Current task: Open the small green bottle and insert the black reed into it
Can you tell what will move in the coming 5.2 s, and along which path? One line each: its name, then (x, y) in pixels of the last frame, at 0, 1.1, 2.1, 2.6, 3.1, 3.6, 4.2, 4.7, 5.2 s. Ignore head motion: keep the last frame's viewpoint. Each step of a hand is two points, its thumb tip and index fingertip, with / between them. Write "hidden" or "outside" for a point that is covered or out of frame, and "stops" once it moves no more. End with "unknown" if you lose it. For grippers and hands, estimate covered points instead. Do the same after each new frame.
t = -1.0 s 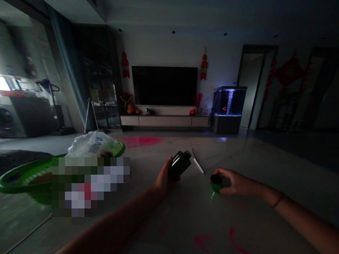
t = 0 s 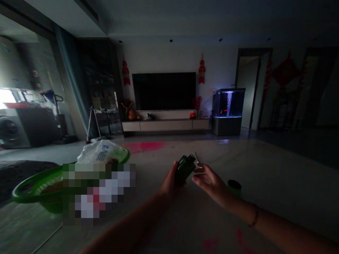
small dark green bottle: (185, 169) (183, 178) (183, 184) stops
white wick stick: (200, 165) (200, 165) (200, 165) (200, 165) (199, 164) (198, 163) (181, 156) (182, 167) (183, 169)
left hand: (176, 162)/(185, 167) (180, 189)/(179, 171) (179, 199)/(178, 183) (176, 200)/(178, 185) stops
right hand: (195, 179)/(196, 165) (185, 184)/(184, 169) (194, 177)/(189, 178) (199, 163)/(201, 159) unknown

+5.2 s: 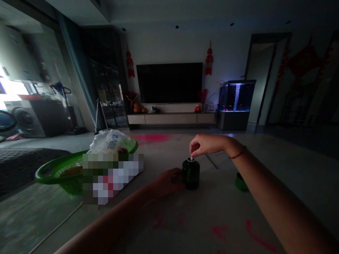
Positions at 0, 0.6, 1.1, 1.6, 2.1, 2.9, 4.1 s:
thin black reed: (209, 158) (209, 158) (209, 158) (209, 158) (209, 158) (210, 158) (200, 134)
right hand: (192, 158)/(191, 157) (191, 158)/(189, 157) (192, 159)/(190, 158) (193, 157)/(191, 157) (192, 158)/(190, 158) (204, 155)/(206, 155) (199, 143)/(199, 145)

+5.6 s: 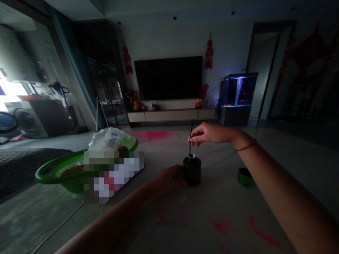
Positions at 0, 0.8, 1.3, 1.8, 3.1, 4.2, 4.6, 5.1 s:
small dark green bottle: (192, 171) (192, 171) (192, 171) (192, 171) (192, 164) (188, 152) (188, 150) (188, 149)
thin black reed: (191, 138) (185, 143) (184, 141) (184, 141) (185, 138) (183, 130) stops
white wick stick: (194, 155) (194, 155) (194, 155) (194, 155) (191, 151) (187, 141) stops
left hand: (186, 185)/(188, 171) (186, 185)/(188, 172) (186, 184)/(187, 170) (186, 184)/(187, 171) (173, 172)/(174, 164) stops
right hand: (191, 143)/(190, 146) (184, 143)/(186, 148) (192, 141)/(194, 145) (200, 155)/(199, 149) (190, 177)/(193, 162) (185, 162)/(189, 151) (185, 159)/(189, 149) (185, 158)/(189, 148)

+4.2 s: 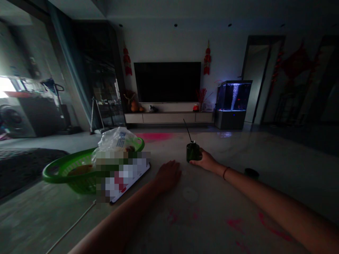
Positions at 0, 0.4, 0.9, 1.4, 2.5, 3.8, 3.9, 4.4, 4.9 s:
thin black reed: (188, 131) (188, 130) (188, 129) (188, 130) (194, 128) (198, 129) stops

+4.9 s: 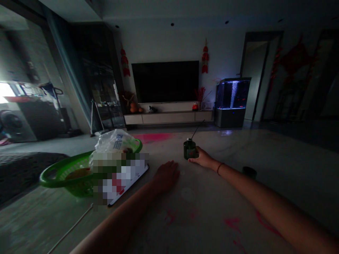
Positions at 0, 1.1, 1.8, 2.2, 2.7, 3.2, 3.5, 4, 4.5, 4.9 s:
thin black reed: (197, 129) (197, 129) (196, 129) (196, 129) (196, 129) (196, 130) (195, 131) (196, 118) (206, 137) (206, 168)
white wick stick: (188, 139) (188, 139) (187, 139) (187, 139) (187, 139) (187, 137) (186, 137) (188, 134) (202, 142) (201, 165)
left hand: (179, 172)/(178, 165) (178, 172)/(178, 165) (179, 172)/(178, 165) (175, 163)/(177, 146) (172, 170)/(184, 153) (177, 173)/(179, 167) (177, 173)/(179, 166) (177, 173)/(176, 173) stops
right hand: (189, 161)/(191, 151) (190, 160)/(189, 151) (198, 166)/(197, 153) (204, 165)/(191, 152) (208, 160)/(199, 147) (185, 139)/(186, 137) (185, 138)/(186, 139) (187, 130)/(190, 131) (203, 131)/(204, 132) (205, 159)/(211, 159)

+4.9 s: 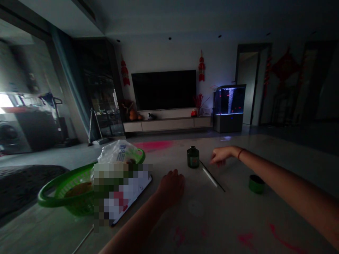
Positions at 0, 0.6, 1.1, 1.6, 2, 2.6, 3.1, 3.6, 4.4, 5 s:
small dark green bottle: (193, 158) (193, 158) (193, 158) (193, 159) (193, 163) (194, 169) (195, 172) (194, 171) (189, 158) (189, 158)
green bottle cap: (257, 184) (266, 187) (196, 139) (193, 144) (193, 148) (194, 154) (196, 158) (194, 156) (189, 146) (189, 146)
thin black reed: (213, 177) (213, 177) (213, 177) (213, 177) (213, 177) (213, 177) (213, 177) (213, 177) (213, 177) (208, 168)
white wick stick: (210, 177) (210, 177) (210, 177) (210, 177) (210, 177) (210, 177) (210, 177) (210, 177) (210, 177) (206, 165)
left hand: (184, 184)/(182, 183) (184, 182)/(183, 182) (184, 182)/(182, 182) (184, 181)/(183, 181) (186, 181)/(184, 176) (197, 182)/(189, 173) (197, 183)/(189, 173) (196, 184)/(191, 175) (192, 184)/(188, 175) (192, 184)/(188, 176)
right hand: (211, 167)/(217, 167) (249, 187)/(245, 179) (195, 139)/(193, 138) (192, 152)/(192, 140) (192, 159)/(192, 152) (200, 155)/(192, 160) (208, 149)/(204, 152) (196, 176)/(194, 161) (201, 173)/(203, 166) (203, 164)/(206, 168)

